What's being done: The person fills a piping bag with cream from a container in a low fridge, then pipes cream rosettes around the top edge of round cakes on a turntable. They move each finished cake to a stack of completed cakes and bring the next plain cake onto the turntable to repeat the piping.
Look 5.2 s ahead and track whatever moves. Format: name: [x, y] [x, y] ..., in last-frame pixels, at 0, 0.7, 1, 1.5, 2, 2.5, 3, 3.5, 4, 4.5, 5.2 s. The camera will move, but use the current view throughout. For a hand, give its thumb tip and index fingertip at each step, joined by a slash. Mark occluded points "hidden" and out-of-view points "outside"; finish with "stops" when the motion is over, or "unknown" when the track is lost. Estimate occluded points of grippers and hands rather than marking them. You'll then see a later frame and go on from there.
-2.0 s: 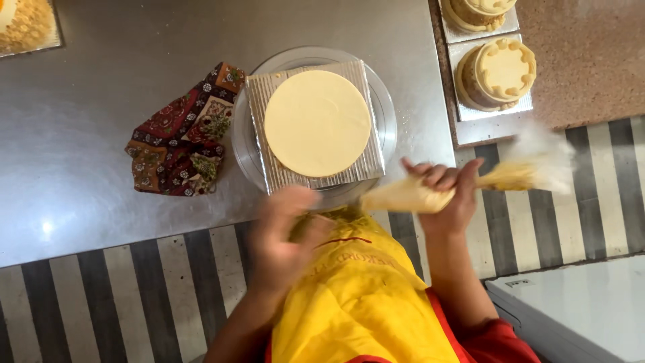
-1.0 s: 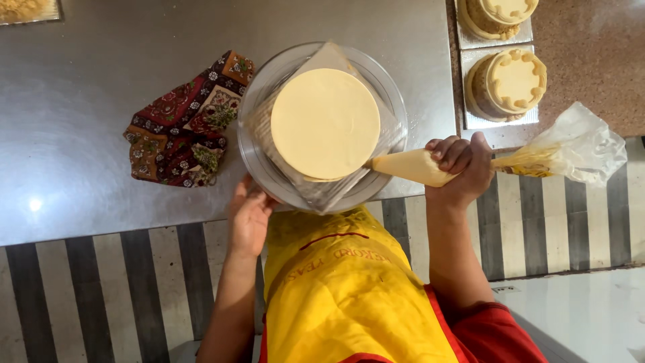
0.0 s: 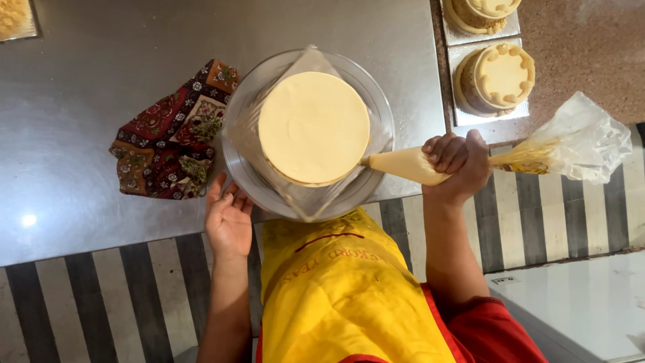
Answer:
piping bag of cream: [479, 162] [483, 186] [468, 192] [477, 192] [546, 173] [484, 129] [402, 129] [417, 119] [416, 148] [433, 142] [421, 145]
left hand: [226, 197]/[223, 172] [253, 197]/[257, 177] [256, 197]/[259, 176] [257, 196]/[260, 177] [281, 206]/[274, 190] [262, 183]/[246, 164] [279, 201]/[260, 177] [263, 195]/[253, 171] [262, 196]/[255, 172] [239, 194]/[235, 167] [231, 202]/[228, 179]
right hand: [478, 135]/[468, 171] [482, 157]/[463, 188] [454, 165]/[439, 199] [462, 163]/[451, 198] [568, 172]/[537, 157] [477, 99]/[448, 145] [340, 104]/[339, 138] [349, 94]/[351, 132] [355, 102]/[362, 143] [369, 107]/[379, 151] [362, 108]/[378, 150]

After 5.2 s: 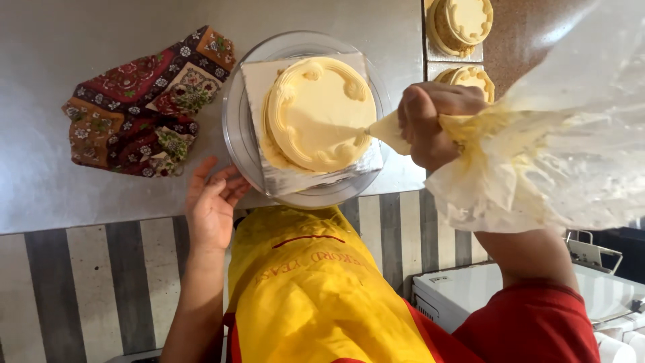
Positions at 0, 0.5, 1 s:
piping bag of cream: [474, 131] [515, 154] [386, 102]
left hand: [219, 181]/[215, 157] [235, 174]/[234, 149] [247, 198]/[240, 178]
right hand: [424, 89]/[416, 136] [480, 133]/[447, 142] [396, 116]/[406, 105]

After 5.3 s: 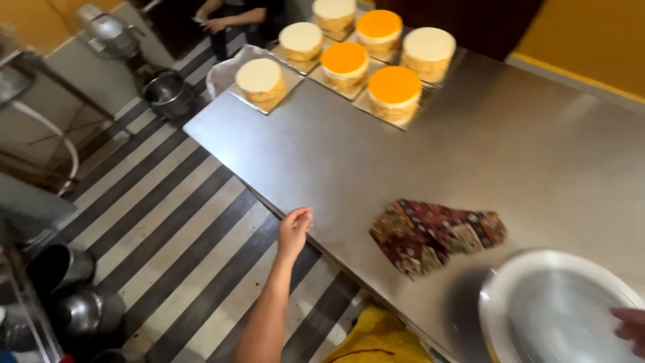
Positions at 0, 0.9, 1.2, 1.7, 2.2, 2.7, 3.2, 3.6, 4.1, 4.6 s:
round cream cake on silver board: [261, 83] [264, 79] [259, 81] [325, 208] outside outside outside outside outside [617, 362]
left hand: [309, 214]/[310, 210] [247, 101]/[241, 94] [244, 117]/[250, 113] [290, 210]/[296, 207] outside outside outside outside outside [510, 345]/[527, 316]
right hand: [623, 325]/[603, 307] [278, 122]/[290, 120] [297, 122]/[298, 119] [401, 279]/[395, 265] outside outside outside outside outside outside

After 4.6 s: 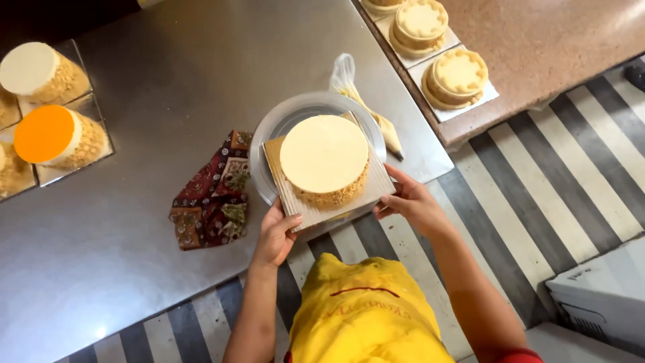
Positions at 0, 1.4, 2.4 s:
piping bag of cream: [367, 111] [489, 159] [439, 122]
round cream cake on silver board: [326, 160] [312, 136] [312, 136]
left hand: [299, 216]/[293, 184] [438, 195]/[419, 161] [320, 218]/[309, 208]
right hand: [384, 197]/[379, 165] [483, 135]/[470, 157] [393, 107]/[401, 128]

